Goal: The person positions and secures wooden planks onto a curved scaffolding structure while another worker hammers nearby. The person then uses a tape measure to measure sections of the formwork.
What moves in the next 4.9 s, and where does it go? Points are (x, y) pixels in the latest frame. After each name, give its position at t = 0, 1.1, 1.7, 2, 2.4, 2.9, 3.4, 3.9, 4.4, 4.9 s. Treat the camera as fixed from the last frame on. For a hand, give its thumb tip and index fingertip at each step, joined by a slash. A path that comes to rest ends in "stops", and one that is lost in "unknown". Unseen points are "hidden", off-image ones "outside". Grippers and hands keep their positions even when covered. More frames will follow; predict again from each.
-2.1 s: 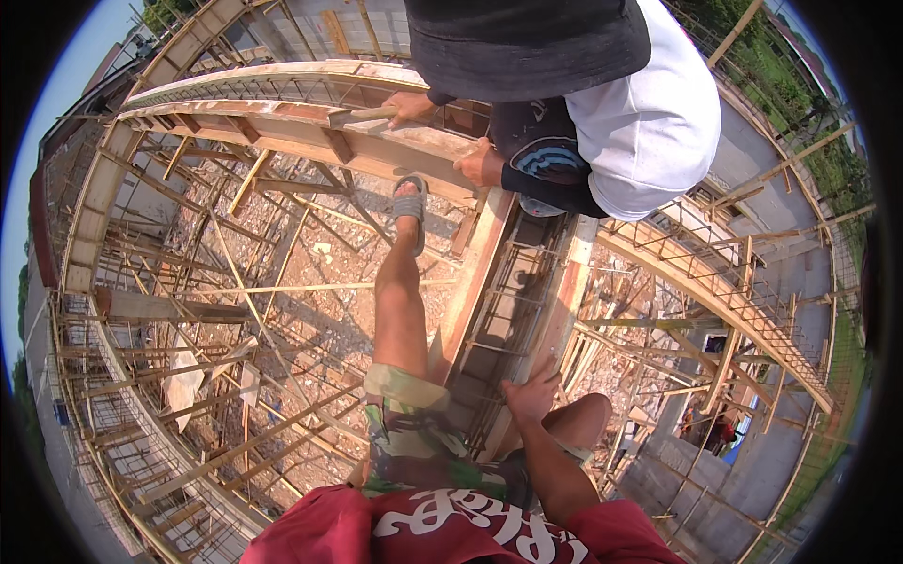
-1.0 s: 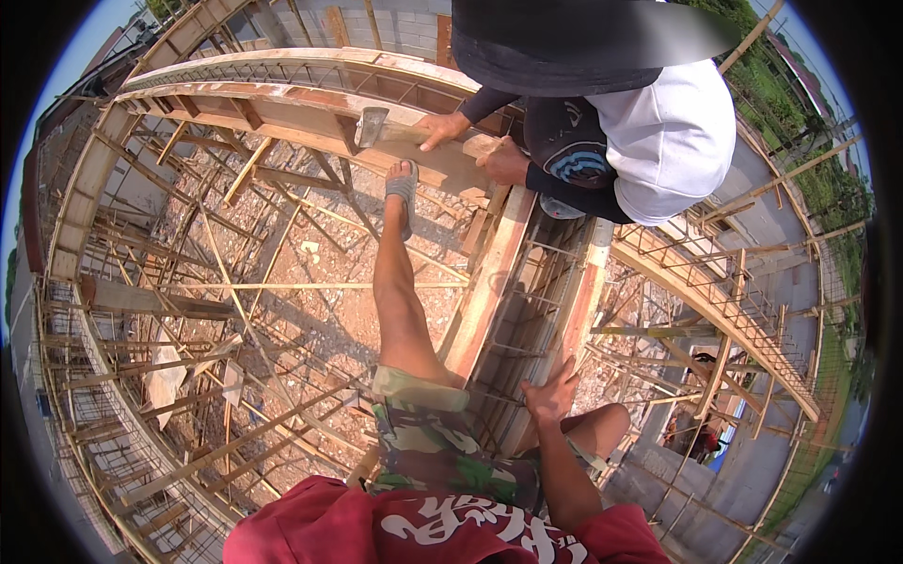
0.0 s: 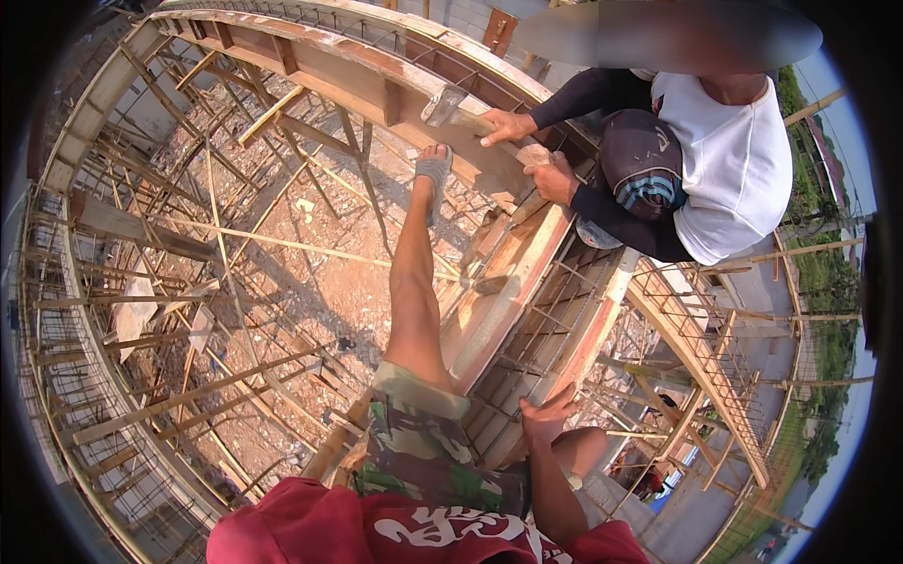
left hand: (448, 154)/(443, 149) (364, 406)/(366, 406) (330, 230)/(320, 233) (351, 150)/(342, 152) (401, 363)/(382, 339) (432, 407)/(405, 367) stops

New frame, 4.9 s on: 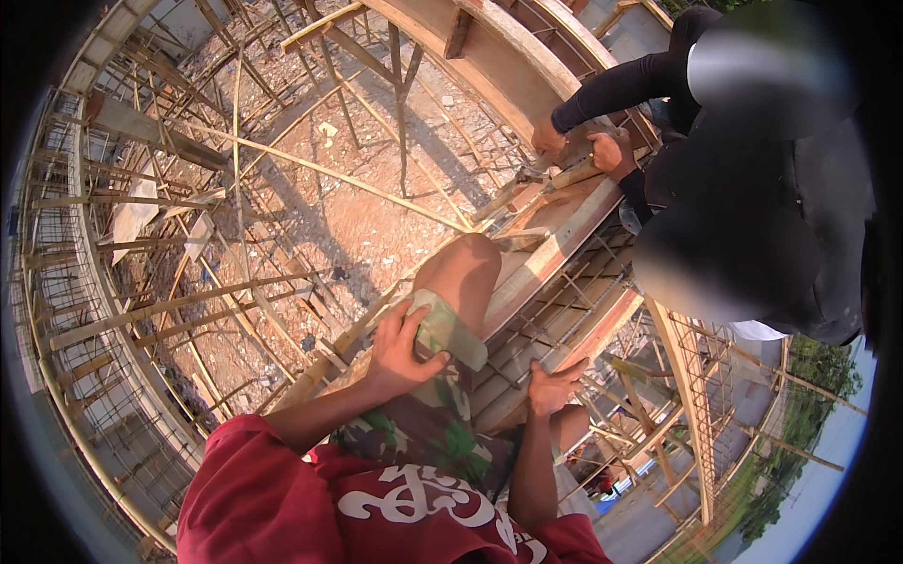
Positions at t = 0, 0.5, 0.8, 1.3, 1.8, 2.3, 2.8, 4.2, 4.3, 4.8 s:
left hand: (442, 356)/(425, 308) (444, 359)/(427, 310) (440, 358)/(425, 309) (434, 356)/(418, 309) (423, 347)/(407, 301) (502, 291)/(478, 279) (496, 290)/(472, 285) (501, 285)/(474, 288) (500, 283)/(472, 287) (498, 280)/(468, 280)

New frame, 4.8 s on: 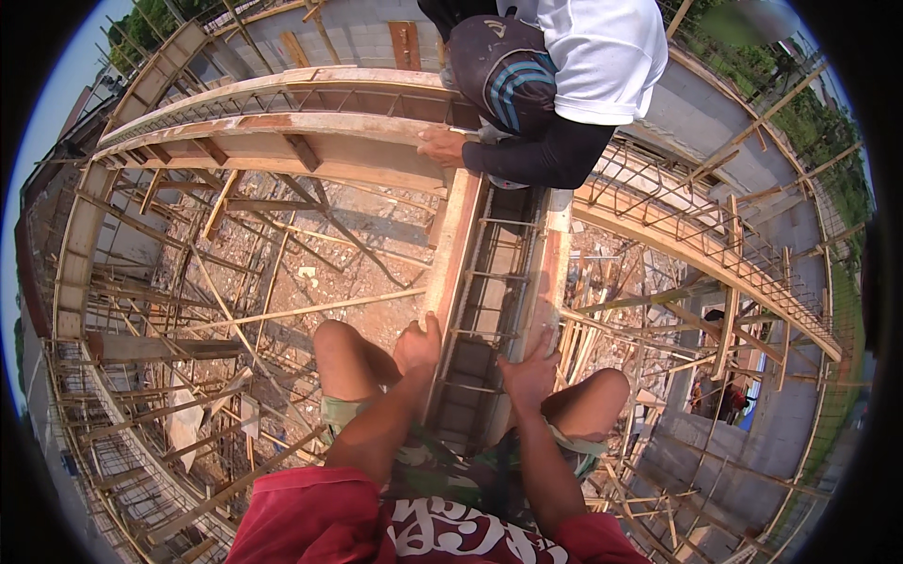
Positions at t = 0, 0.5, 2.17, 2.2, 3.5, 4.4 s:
left hand: (430, 315)/(417, 330) (431, 314)/(418, 330) (438, 318)/(428, 332) (437, 317)/(427, 331) (431, 314)/(419, 330) (412, 297)/(395, 316)
right hand: (502, 360)/(553, 330) (503, 360)/(553, 330) (511, 361)/(558, 328) (511, 360)/(558, 328) (503, 359)/(553, 327) (486, 353)/(535, 320)

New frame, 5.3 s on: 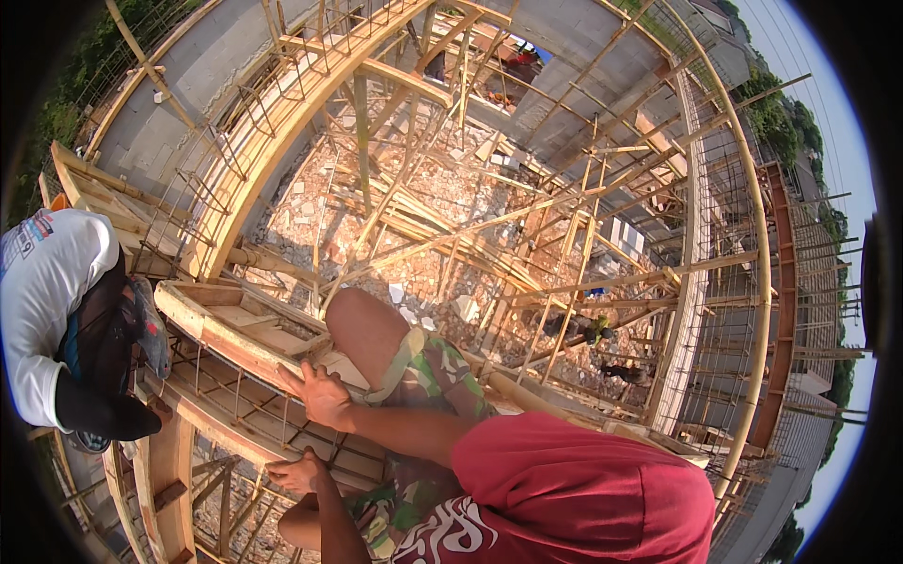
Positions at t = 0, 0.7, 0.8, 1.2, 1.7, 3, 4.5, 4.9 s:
left hand: (303, 454)/(263, 465) (302, 452)/(262, 464) (305, 449)/(264, 461) (306, 451)/(264, 463) (302, 451)/(262, 464) (301, 453)/(257, 467) (265, 439)/(239, 456) (263, 394)/(248, 404)
right hand: (312, 409)/(283, 364) (277, 313)/(283, 277) (285, 275)/(296, 239) (468, 56)/(508, 24) (434, 277)/(430, 248) (571, 421)/(579, 409) (566, 422)/(573, 413) (565, 425)/(572, 417)

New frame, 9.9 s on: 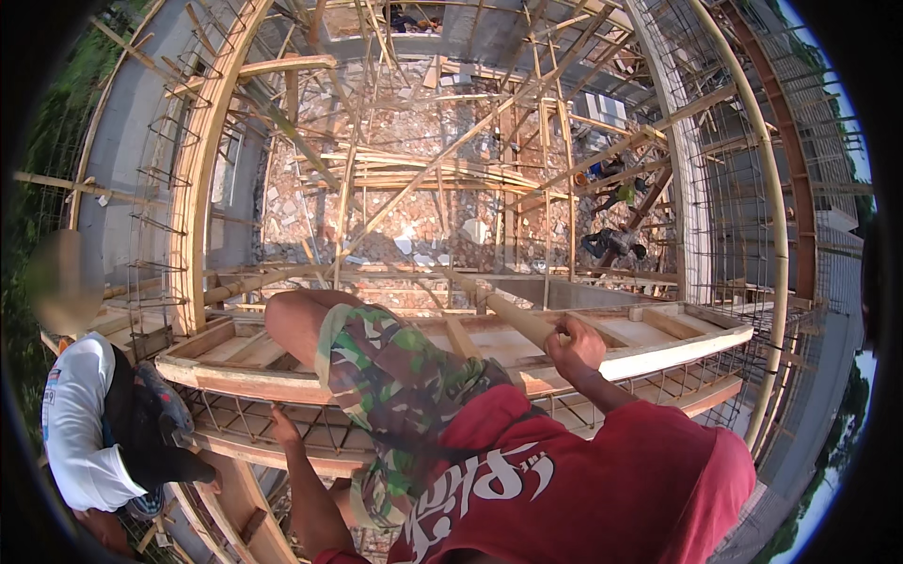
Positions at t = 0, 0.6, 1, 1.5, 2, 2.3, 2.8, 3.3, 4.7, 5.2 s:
left hand: (272, 402)/(280, 414) (281, 402)/(289, 409) (306, 411)/(301, 416) (316, 424)/(295, 425) (315, 429)/(301, 427) (315, 427)/(302, 423) (310, 420)/(298, 415) (310, 418)/(296, 413) unknown
right hand: (556, 335)/(559, 327) (560, 334)/(564, 324) (572, 326)/(577, 313) (383, 256)/(387, 240) (297, 357)/(273, 328) (299, 365)/(274, 346) (295, 352)/(275, 331) (294, 348)/(275, 324) (294, 358)/(276, 339) (288, 321)/(276, 300)

